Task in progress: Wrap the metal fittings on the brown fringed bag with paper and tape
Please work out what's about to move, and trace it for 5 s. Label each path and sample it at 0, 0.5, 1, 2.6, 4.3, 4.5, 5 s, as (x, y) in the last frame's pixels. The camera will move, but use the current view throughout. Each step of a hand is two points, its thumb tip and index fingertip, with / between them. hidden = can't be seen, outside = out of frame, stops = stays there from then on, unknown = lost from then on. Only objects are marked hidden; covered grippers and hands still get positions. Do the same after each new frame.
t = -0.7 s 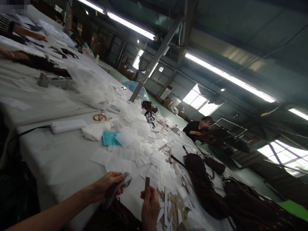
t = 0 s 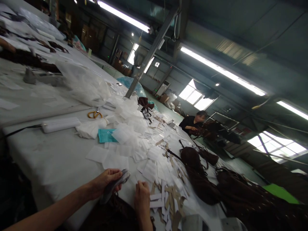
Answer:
paper-wrapped strap bundle of the brown bag: (117, 182) (116, 184) (117, 184) (121, 189) (127, 183) (127, 182) (128, 190)
brown and white paper strip: (135, 182) (134, 197) (134, 197) hidden hidden hidden hidden
brown and white paper strip: hidden (152, 193) (149, 189) (128, 178) (131, 179) (130, 178) (130, 185)
left hand: (124, 172)/(123, 180) (123, 173)/(121, 181) (124, 174)/(123, 182) (127, 180)/(126, 185) (130, 184)/(129, 192) (129, 183)/(128, 190) (131, 190)/(125, 200)
right hand: (139, 184)/(135, 185) (155, 207)/(148, 196) (152, 194)/(148, 192) (131, 188)/(124, 184) unknown

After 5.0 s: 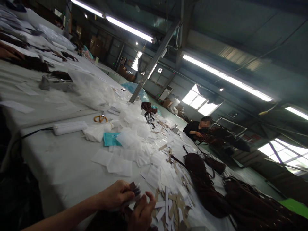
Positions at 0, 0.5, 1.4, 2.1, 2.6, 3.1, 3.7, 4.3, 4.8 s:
paper-wrapped strap bundle of the brown bag: (132, 194) (130, 193) (128, 197) (126, 197) (127, 209) (127, 212) (128, 224) (126, 212) (123, 202)
brown and white paper strip: (134, 189) (133, 186) (134, 189) (134, 195) (133, 198) (133, 199) (130, 220) (129, 204) (128, 193)
left hand: (135, 194)/(129, 204) (136, 192)/(132, 198) (136, 193)/(132, 199) (133, 190)/(132, 196) (127, 207)/(128, 214) (126, 210)/(128, 217) (123, 224)/(121, 228) (124, 210)/(121, 218) (133, 195)/(125, 202)
right hand: (144, 194)/(145, 191) (142, 192)/(148, 189) (135, 198)/(133, 196) (130, 220)/(136, 202) (135, 200)/(131, 203) (131, 202)/(134, 195) (137, 210)/(133, 216) (135, 210)/(128, 209) (131, 200)/(129, 198)

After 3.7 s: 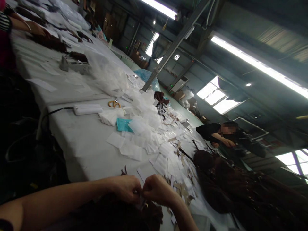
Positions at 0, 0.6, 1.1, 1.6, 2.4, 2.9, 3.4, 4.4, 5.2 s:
paper-wrapped strap bundle of the brown bag: (140, 201) (138, 191) (136, 182) (132, 181) (137, 182) (134, 180) (135, 182) (132, 182) (133, 184)
brown and white paper strip: (142, 199) (141, 186) (141, 177) (141, 174) (144, 178) (143, 177) (144, 177) (141, 178) (141, 179)
left hand: (136, 201)/(134, 204) (137, 190)/(134, 195) (146, 179)/(137, 183) (143, 173)/(138, 180) (145, 175)/(141, 182) (143, 171)/(140, 179) (143, 176)/(140, 183) (141, 178)/(135, 184) (141, 180)/(134, 186)
right hand: (149, 192)/(145, 196) (146, 191)/(139, 189) (142, 182)/(141, 181) (139, 183)/(139, 174) (143, 182)/(139, 188) (141, 180)/(137, 190) (142, 179)/(136, 184) outside outside

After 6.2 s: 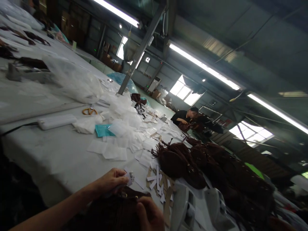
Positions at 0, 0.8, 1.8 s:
right hand: (136, 199)/(134, 203) (129, 180)/(126, 189) (127, 180)/(126, 184)

